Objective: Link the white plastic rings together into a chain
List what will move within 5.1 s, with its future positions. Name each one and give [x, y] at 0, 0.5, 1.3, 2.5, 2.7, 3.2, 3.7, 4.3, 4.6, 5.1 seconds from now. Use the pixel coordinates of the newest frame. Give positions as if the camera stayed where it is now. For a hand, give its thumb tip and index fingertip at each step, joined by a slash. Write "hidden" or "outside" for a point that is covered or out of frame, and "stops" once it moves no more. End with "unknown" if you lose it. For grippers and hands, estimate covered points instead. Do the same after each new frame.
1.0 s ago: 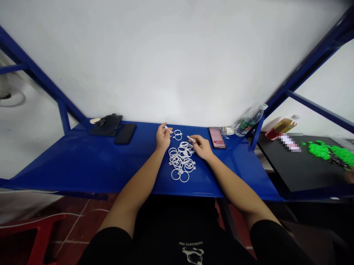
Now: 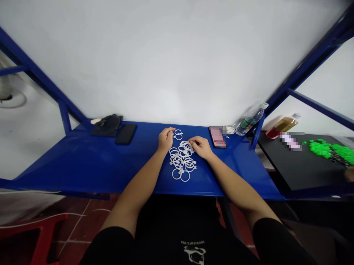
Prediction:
left hand: [170, 132]/[175, 130] [170, 134]/[175, 134] [184, 141]/[186, 136] [178, 133]/[177, 132] [179, 133]/[178, 131] [178, 132]/[178, 128] [179, 133]/[181, 130] [177, 135]/[181, 134] stops
right hand: [191, 141]/[188, 141] [178, 136]/[176, 133] [189, 138]/[187, 135] [195, 136]/[195, 129] [194, 136]/[192, 132] [191, 138]/[191, 129] [192, 138]/[188, 136] [197, 141]/[192, 144] [193, 142]/[189, 135] [193, 143]/[187, 137]

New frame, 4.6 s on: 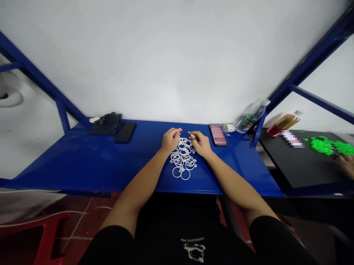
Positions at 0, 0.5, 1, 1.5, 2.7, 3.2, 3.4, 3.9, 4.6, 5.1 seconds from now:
white plastic ring: [180, 130] [180, 132] [181, 132] [183, 137] hidden hidden hidden hidden hidden hidden
left hand: [177, 133]/[182, 131] [177, 135]/[182, 134] [176, 135]/[180, 135] [183, 137]/[184, 135] [188, 144]/[189, 135] [187, 139]/[188, 136] [186, 138]/[188, 137] stops
right hand: [193, 140]/[189, 133] [193, 141]/[187, 135] [193, 141]/[187, 137] [190, 141]/[187, 140] [183, 148]/[179, 141] [182, 148]/[180, 144] [183, 147]/[181, 145] [185, 141]/[182, 141] [191, 134]/[190, 140] [191, 136]/[189, 134]

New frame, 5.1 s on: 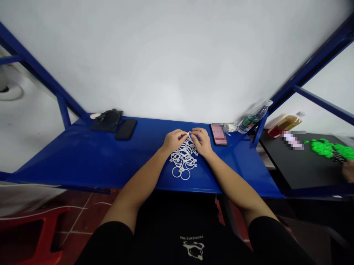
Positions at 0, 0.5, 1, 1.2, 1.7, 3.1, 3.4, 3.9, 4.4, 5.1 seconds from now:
white plastic ring: [190, 135] [191, 136] [189, 131] [194, 128] [194, 132] [190, 127] stops
white plastic ring: hidden hidden hidden hidden [186, 142] [189, 138] [189, 138] [192, 134] [197, 133] [198, 131]
left hand: [187, 135]/[187, 134] [190, 136]/[190, 138] [185, 132]/[186, 131] [186, 136]/[188, 134] [187, 142]/[190, 141] [189, 135]/[189, 136] [189, 136]/[189, 137] [188, 136]/[191, 133] [190, 142]/[192, 140] [190, 142]/[191, 142]
right hand: [192, 134]/[190, 133] [192, 135]/[191, 136] [190, 135]/[190, 135] [194, 132]/[193, 132] [197, 130]/[195, 132] [190, 136]/[190, 138] [191, 137]/[190, 139] [194, 133]/[192, 132] [201, 130]/[198, 127] [195, 138]/[191, 135]

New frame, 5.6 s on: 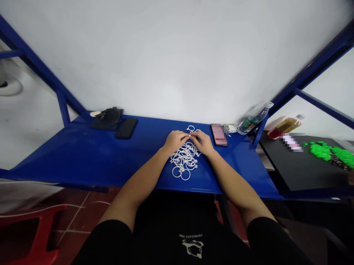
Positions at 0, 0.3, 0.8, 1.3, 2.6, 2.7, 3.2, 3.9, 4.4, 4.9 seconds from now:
white plastic ring: hidden hidden hidden [187, 145] [190, 135] [189, 136] [190, 135] stops
left hand: [188, 137]/[190, 137] [189, 138]/[190, 139] [189, 137]/[190, 138] [190, 144]/[191, 144] [188, 136]/[188, 138] [189, 137]/[188, 139] [188, 136]/[189, 135] [189, 137]/[190, 137] [189, 136]/[189, 138] [189, 137]/[192, 135]
right hand: [191, 137]/[189, 136] [192, 138]/[191, 138] [192, 137]/[190, 137] [198, 132]/[195, 132] [192, 135]/[191, 134] [193, 136]/[191, 135] [192, 137]/[189, 137] [192, 138]/[189, 137] [192, 137]/[189, 137] [193, 136]/[190, 135]

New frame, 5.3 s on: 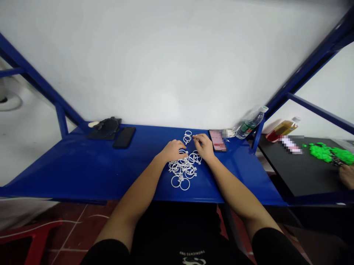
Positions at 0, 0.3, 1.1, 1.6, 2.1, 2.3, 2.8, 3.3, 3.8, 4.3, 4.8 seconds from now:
white plastic ring: [182, 152] [182, 150] [186, 143] [191, 141] [192, 142] [192, 143] hidden hidden hidden hidden hidden
white plastic ring: hidden hidden hidden hidden [178, 150] [181, 147] [185, 145] [187, 147] [191, 142] [191, 141] hidden
white plastic ring: hidden hidden hidden hidden hidden hidden hidden hidden [170, 155] [170, 150] [184, 144]
left hand: [187, 154]/[186, 150] [183, 148]/[185, 149] [186, 141]/[186, 142] [185, 142]/[186, 140] [179, 149]/[182, 150] [180, 143]/[182, 144] [184, 144]/[187, 143] [187, 145]/[189, 147] [181, 143]/[181, 141] [171, 149]/[174, 147] [183, 142]/[183, 142]
right hand: [195, 139]/[191, 137] [191, 143]/[188, 142] [189, 143]/[186, 142] [193, 140]/[191, 139] [194, 140]/[191, 139] [191, 142]/[190, 141] [189, 145]/[187, 144] [188, 145]/[187, 146] [193, 140]/[192, 138] [192, 141]/[190, 141] [186, 147]/[184, 143]

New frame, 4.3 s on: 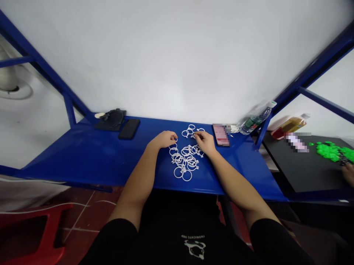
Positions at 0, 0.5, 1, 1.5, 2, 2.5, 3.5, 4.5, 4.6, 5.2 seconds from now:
white plastic ring: [173, 143] [187, 137] [190, 139] [191, 140] [191, 137] [194, 134] [193, 136] [193, 136] [193, 136] hidden
white plastic ring: [173, 151] [173, 151] [173, 151] [173, 149] [174, 146] [174, 144] [179, 136] [180, 137] [181, 137] [188, 137]
left hand: [174, 142]/[177, 140] [187, 135]/[187, 136] [191, 138]/[190, 136] [190, 138]/[190, 139] [189, 137]/[190, 137] [176, 145]/[175, 141] [177, 134]/[182, 133] [180, 136]/[182, 136] [181, 136]/[183, 136] [187, 136]/[191, 134]
right hand: [195, 135]/[193, 135] [189, 141]/[188, 136] [192, 138]/[189, 136] [192, 138]/[191, 139] [192, 138]/[190, 136] [195, 135]/[194, 134] [195, 134]/[194, 134] [197, 133]/[196, 131] [194, 135]/[193, 133] [191, 139]/[190, 138]

